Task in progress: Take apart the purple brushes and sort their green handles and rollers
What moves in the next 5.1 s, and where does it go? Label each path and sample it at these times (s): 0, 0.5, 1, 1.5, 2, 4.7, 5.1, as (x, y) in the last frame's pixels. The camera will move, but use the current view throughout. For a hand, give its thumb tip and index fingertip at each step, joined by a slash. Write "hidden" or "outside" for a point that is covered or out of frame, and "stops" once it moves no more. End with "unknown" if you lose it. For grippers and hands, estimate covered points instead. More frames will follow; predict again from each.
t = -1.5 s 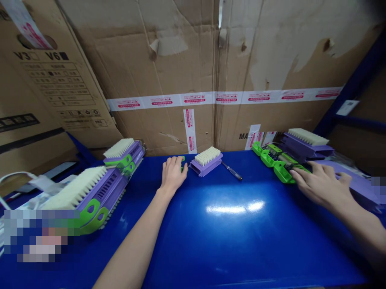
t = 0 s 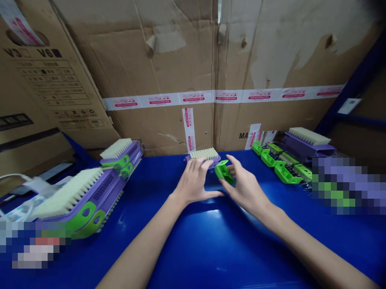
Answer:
purple brush body with white bristles: (203, 157) (205, 160) (203, 158) (198, 159) (194, 162) (345, 165) (345, 165)
green plastic handle: (224, 173) (298, 198) (304, 192) (305, 193) stops
left hand: (219, 189)/(214, 161) (200, 171)/(193, 156) (197, 169)/(192, 161) (205, 173)/(192, 154) (180, 160)/(177, 164) (179, 165)/(176, 170) (179, 166)/(175, 170)
right hand: (224, 180)/(226, 156) (293, 203)/(296, 183) (303, 196)/(305, 182) (268, 173)/(272, 161) (191, 166)/(199, 147) (273, 165)/(274, 154) (204, 176)/(203, 174)

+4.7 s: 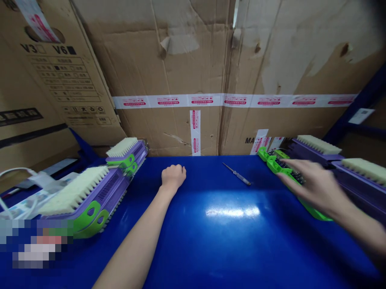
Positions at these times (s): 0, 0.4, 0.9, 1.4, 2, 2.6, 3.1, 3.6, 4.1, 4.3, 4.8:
small screwdriver: (238, 175) (238, 175) (238, 175) (238, 175) (238, 175) (235, 169) (255, 165) (260, 171) stops
left hand: (183, 167)/(179, 172) (183, 168)/(179, 172) (183, 167)/(178, 172) (183, 167)/(179, 172) (183, 168)/(180, 173) (184, 168)/(180, 173) (184, 168)/(180, 172) (184, 168)/(180, 172) (184, 167)/(180, 172) (176, 155)/(173, 163) (148, 140)/(122, 133)
right hand: (282, 173)/(283, 162) (209, 180)/(208, 178) (221, 178)/(225, 184) (219, 177)/(223, 183) (220, 178)/(224, 183) (238, 171)/(235, 168) (257, 168)/(255, 167) (233, 182)/(230, 186) stops

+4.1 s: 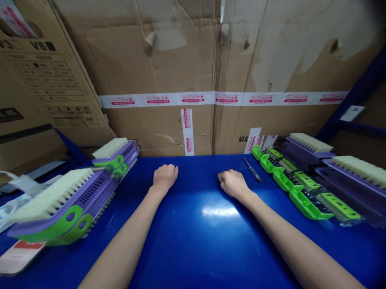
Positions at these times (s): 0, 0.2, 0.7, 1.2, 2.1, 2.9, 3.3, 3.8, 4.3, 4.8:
small screwdriver: (252, 169) (252, 169) (252, 169) (252, 169) (252, 169) (252, 169) (252, 169) (247, 166) (242, 164) (212, 168)
purple brush with green handle: (114, 152) (114, 152) (117, 151) (131, 145) (192, 174) (186, 170) (187, 169) (185, 167) (181, 168) (169, 171)
clear plastic cap: hidden hidden hidden hidden (209, 178) (206, 177) (214, 172) (214, 168) stops
small white roller with green ends: hidden hidden hidden hidden (210, 174) (205, 171) (206, 170) (204, 166) (203, 168) (192, 169)
left hand: (177, 167)/(174, 173) (168, 156)/(165, 163) (139, 140)/(112, 133) (147, 144)/(126, 135) (194, 188)/(195, 164) (194, 178)/(190, 158) (198, 181)/(189, 156) (199, 176)/(186, 159) (196, 169)/(197, 159) (193, 167)/(189, 160)
right hand: (226, 182)/(223, 184) (225, 181)/(223, 185) (226, 181)/(223, 184) (225, 181)/(223, 184) (210, 185)/(211, 156) (213, 183)/(206, 158) (214, 174)/(220, 156) (237, 163)/(238, 157) (246, 168)/(243, 165) (220, 174)/(212, 166)

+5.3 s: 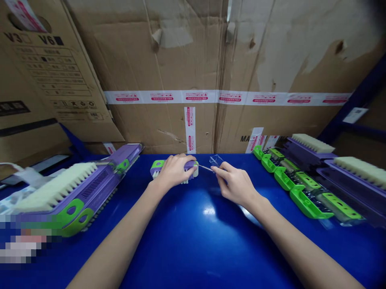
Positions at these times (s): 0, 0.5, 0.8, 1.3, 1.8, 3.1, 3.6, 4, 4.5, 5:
small screwdriver: (212, 169) (213, 171) (209, 173) (233, 163) hidden (241, 173) (241, 173) hidden hidden hidden
purple brush with green handle: (173, 169) (176, 169) (175, 168) (175, 168) (180, 168) (186, 168) (186, 168) (170, 164) (172, 165) (179, 166)
small white roller with green ends: (195, 169) (199, 169) (198, 167) (198, 167) (204, 168) (208, 170) (208, 173) (221, 161) (220, 163) (219, 165)
left hand: (195, 166)/(195, 160) (199, 166)/(200, 160) (199, 165)/(199, 159) (200, 164)/(195, 161) (205, 167)/(203, 161) (207, 171)/(204, 164) (207, 175)/(201, 168) (190, 164)/(185, 157) (194, 163)/(194, 160) (201, 168)/(203, 161)
right hand: (218, 175)/(210, 168) (216, 175)/(210, 167) (212, 181)/(206, 166) (235, 166)/(237, 154) (215, 171)/(215, 157) (208, 177)/(207, 164) (209, 180)/(208, 170) (219, 166)/(223, 154) (221, 161)/(223, 163) (223, 169)/(221, 167)

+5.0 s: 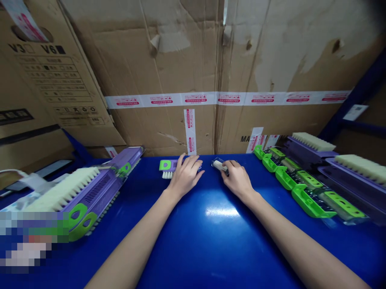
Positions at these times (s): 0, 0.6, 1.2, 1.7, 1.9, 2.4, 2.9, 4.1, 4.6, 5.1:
purple brush with green handle: (180, 168) (174, 161) (170, 161) (191, 161) (190, 161) (189, 161) (190, 161) (207, 159) stops
clear plastic cap: (218, 164) (218, 164) (217, 164) (217, 165) (217, 165) (219, 164) (217, 166) (197, 174) (164, 161) (151, 157)
small white roller with green ends: (220, 166) (220, 166) (220, 166) (220, 167) (220, 167) (221, 166) (219, 169) (198, 175) (164, 161) (153, 157)
left hand: (202, 170)/(204, 162) (189, 167)/(180, 152) (177, 171)/(171, 149) (194, 177)/(189, 152) (195, 174)/(188, 152) (189, 163)/(182, 159) (187, 161)/(184, 163) (203, 174)/(198, 173) (167, 163)/(164, 159) (153, 160)/(151, 157)
right hand: (224, 170)/(222, 168) (224, 170)/(223, 168) (225, 170)/(223, 168) (224, 170)/(223, 168) (224, 170)/(223, 168) (225, 169)/(224, 167) (222, 172)/(222, 170) (209, 182)/(203, 178) (218, 175)/(212, 170) (218, 175)/(213, 170)

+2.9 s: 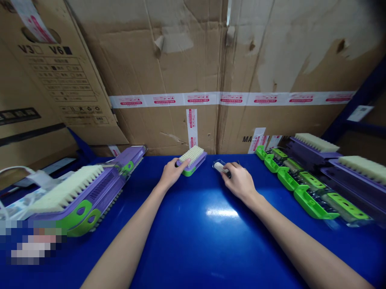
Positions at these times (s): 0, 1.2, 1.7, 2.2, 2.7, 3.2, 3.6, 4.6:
purple brush with green handle: (192, 161) (209, 159) (209, 159) (209, 159) (209, 159) (209, 159) (208, 159) (207, 172)
clear plastic cap: (219, 165) (199, 173) (166, 161) (154, 156) (153, 154) (153, 153) (153, 153) (151, 155)
small white roller with green ends: (221, 169) (200, 174) (167, 161) (155, 156) (154, 154) (155, 153) (154, 153) (151, 155)
left hand: (189, 161)/(185, 163) (205, 174)/(200, 173) (169, 162)/(166, 158) (155, 159)/(153, 156) (153, 157)/(151, 155) (155, 156)/(152, 153) (168, 151)/(161, 144) (203, 185)/(206, 163)
right hand: (224, 172)/(223, 170) (210, 181)/(204, 178) (219, 175)/(214, 170) (220, 174)/(214, 170) (220, 174)/(215, 170) (219, 174)/(215, 170) (222, 171)/(217, 163) (211, 184)/(215, 155)

